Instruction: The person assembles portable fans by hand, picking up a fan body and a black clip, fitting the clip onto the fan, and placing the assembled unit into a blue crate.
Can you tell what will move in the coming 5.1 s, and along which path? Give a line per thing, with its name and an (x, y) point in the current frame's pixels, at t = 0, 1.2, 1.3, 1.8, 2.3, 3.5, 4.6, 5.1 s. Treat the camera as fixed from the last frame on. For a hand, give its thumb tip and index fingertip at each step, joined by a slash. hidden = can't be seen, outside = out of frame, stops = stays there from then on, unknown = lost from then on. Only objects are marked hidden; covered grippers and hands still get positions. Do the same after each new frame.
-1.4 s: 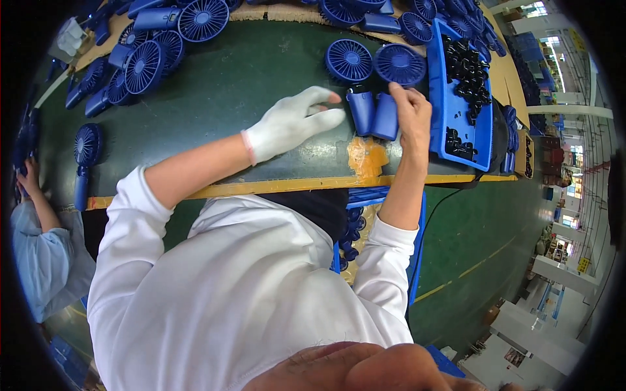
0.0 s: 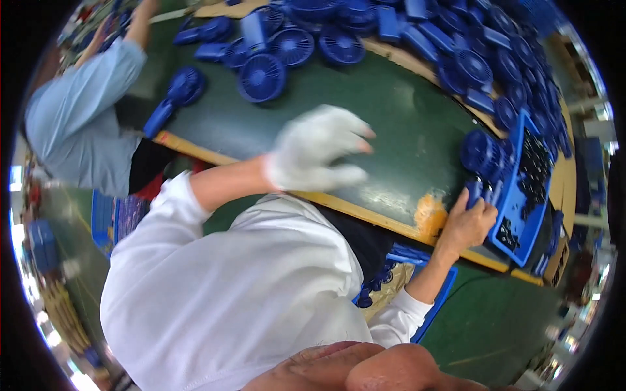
blue portable fan: (258, 63) (328, 164) (330, 159) (325, 107) (367, 126) (393, 160) (457, 161) (457, 161)
blue portable fan: (291, 45) (291, 45) (291, 45) (291, 45) (291, 45) (291, 45) (277, 47) (352, 92)
small black clip: hidden hidden hidden (449, 174) (365, 149) (373, 165) hidden (460, 172)
left hand: (355, 172)/(360, 150) (316, 176)/(316, 149) (325, 171)/(321, 145) (322, 113)/(321, 126) (354, 149)/(346, 148) (364, 138)/(386, 171) (281, 55)/(266, 31) (330, 102)/(335, 73)
right hand: (463, 193)/(473, 202) (517, 179)/(518, 186) (526, 189)/(526, 195) (437, 169)/(443, 167) (352, 157)/(355, 167) (381, 165)/(389, 145) (446, 171)/(458, 176) (522, 206)/(523, 206)

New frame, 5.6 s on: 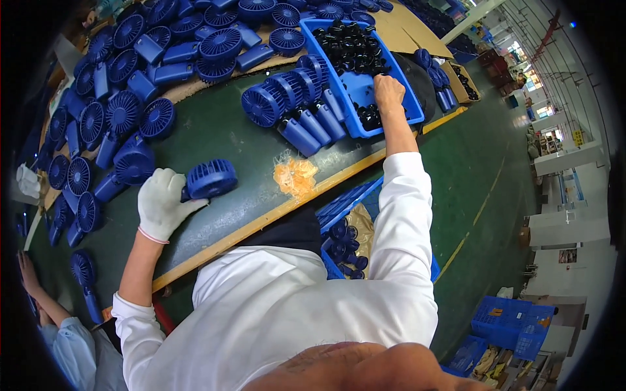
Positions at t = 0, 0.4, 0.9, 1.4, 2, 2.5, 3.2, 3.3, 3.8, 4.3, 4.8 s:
blue portable fan: (196, 184) (198, 193) (191, 156) (207, 164) (223, 170) (257, 170) (239, 140) (254, 127) stops
blue portable fan: (125, 172) (125, 172) (125, 172) (125, 172) (125, 172) (125, 172) (125, 172) (142, 169) (168, 180) (182, 207) (194, 200)
small black clip: hidden (380, 78) (251, 148) (221, 171) (233, 171) (264, 173) (254, 147) hidden hidden hidden hidden
left hand: (198, 203)/(181, 185) (196, 208)/(181, 194) (200, 168)/(212, 164) (228, 178)/(215, 190) (210, 168)/(240, 198) (253, 203)/(241, 179) (165, 182)/(149, 167) (149, 177)/(129, 162) (185, 182)/(164, 177) (203, 209)/(179, 200) (207, 209)/(188, 201)
right hand: (379, 85)/(379, 85) (376, 78)/(391, 71) (246, 167)/(247, 146) (228, 191)/(232, 176) (236, 161)/(225, 172) (279, 194)/(225, 157) (243, 156)/(256, 146) (253, 143)/(265, 135) (360, 68)/(369, 67) (354, 67)/(360, 63) (371, 75)/(375, 69)

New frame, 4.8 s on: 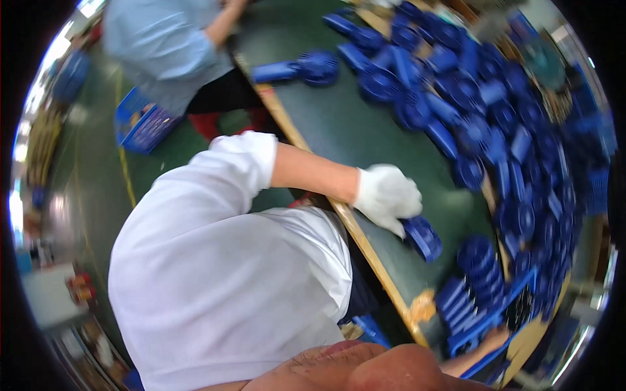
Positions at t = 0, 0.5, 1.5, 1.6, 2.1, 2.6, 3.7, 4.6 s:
blue portable fan: (471, 283) (471, 283) (471, 283) (471, 283) (471, 283) (471, 283) (471, 283) (452, 294)
blue portable fan: (466, 271) (466, 271) (466, 271) (466, 271) (466, 271) (466, 271) (466, 271) (447, 278)
blue portable fan: (416, 230) (445, 206) (454, 227) (459, 243) (446, 250) (436, 257) (439, 304) (428, 265)
small black clip: hidden (449, 261) (437, 277) (434, 283) (426, 249) (431, 256) (431, 292) hidden
left hand: (395, 231)/(397, 207) (430, 223)/(430, 217) (436, 250)/(438, 239) (439, 261)/(439, 254) (424, 267)/(423, 248) (443, 234)/(419, 269) (411, 286)/(423, 271) (396, 219)/(407, 220)
right hand: (494, 318)/(499, 319) (446, 271)/(453, 272) (426, 280)/(446, 283) (425, 287)/(442, 285) (434, 271)/(424, 263) (444, 268)/(421, 250) (429, 301)/(446, 271) (412, 279)/(424, 279)

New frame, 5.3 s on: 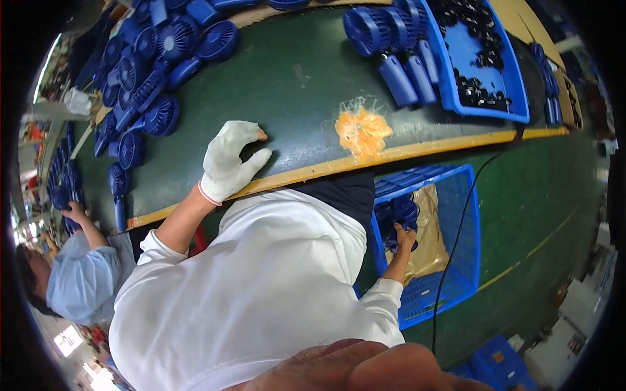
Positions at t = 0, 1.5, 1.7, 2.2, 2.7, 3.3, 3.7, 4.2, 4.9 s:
blue portable fan: (381, 53) (371, 94) (362, 178) (414, 236) hidden hidden hidden hidden hidden
blue portable fan: (407, 51) (404, 77) (398, 165) (405, 228) hidden hidden hidden hidden hidden
blue portable fan: (153, 119) (147, 156) (149, 154) (192, 146) (316, 117) (338, 127) (249, 69) (270, 68) (278, 86)
small black clip: hidden hidden hidden hidden hidden hidden (350, 80) (275, 94) (281, 93)
left hand: (262, 150)/(261, 136) (194, 162)/(170, 147) (165, 148)/(147, 139) (202, 159)/(185, 144) (315, 138)/(295, 118) (325, 148)/(311, 129) (251, 82)/(268, 90) (279, 105)/(271, 102) (253, 82)/(281, 118)
right hand: (395, 226)/(399, 230) (403, 112)/(421, 92) (397, 184)/(413, 174) (401, 237)/(405, 240) (478, 119)/(483, 115) (497, 58)/(500, 54) (327, 94)/(330, 81) (272, 103)/(272, 105) (286, 78)/(278, 101)

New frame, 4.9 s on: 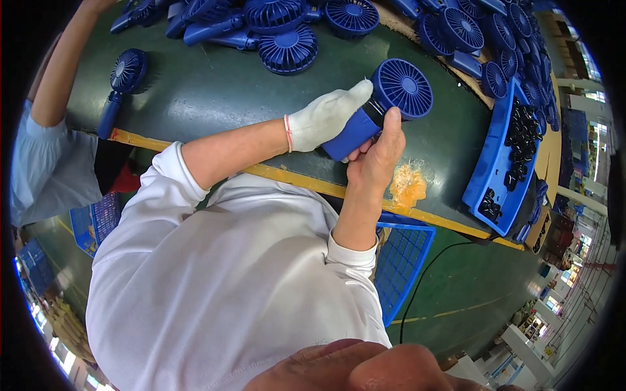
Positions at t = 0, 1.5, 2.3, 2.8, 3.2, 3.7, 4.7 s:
blue portable fan: (381, 106) (474, 155) stops
blue portable fan: (270, 45) (307, 109) (325, 136) (349, 74) (358, 85) (359, 93) (365, 93)
small black clip: (376, 110) (473, 162) stops
small black clip: hidden hidden (511, 159) (502, 166) (500, 170) (514, 175) (379, 144)
left hand: (369, 88)/(366, 136) (289, 138)/(307, 87) (309, 145)/(309, 120) (346, 84)/(320, 80) (334, 99)/(345, 98) (354, 142)/(357, 122) (365, 114)/(355, 125)
right hand: (399, 110)/(372, 119) (507, 159)/(506, 158) (512, 164)/(514, 153) (502, 165)/(505, 160) (499, 174)/(502, 170) (510, 174)/(516, 176) (372, 154)/(385, 142)

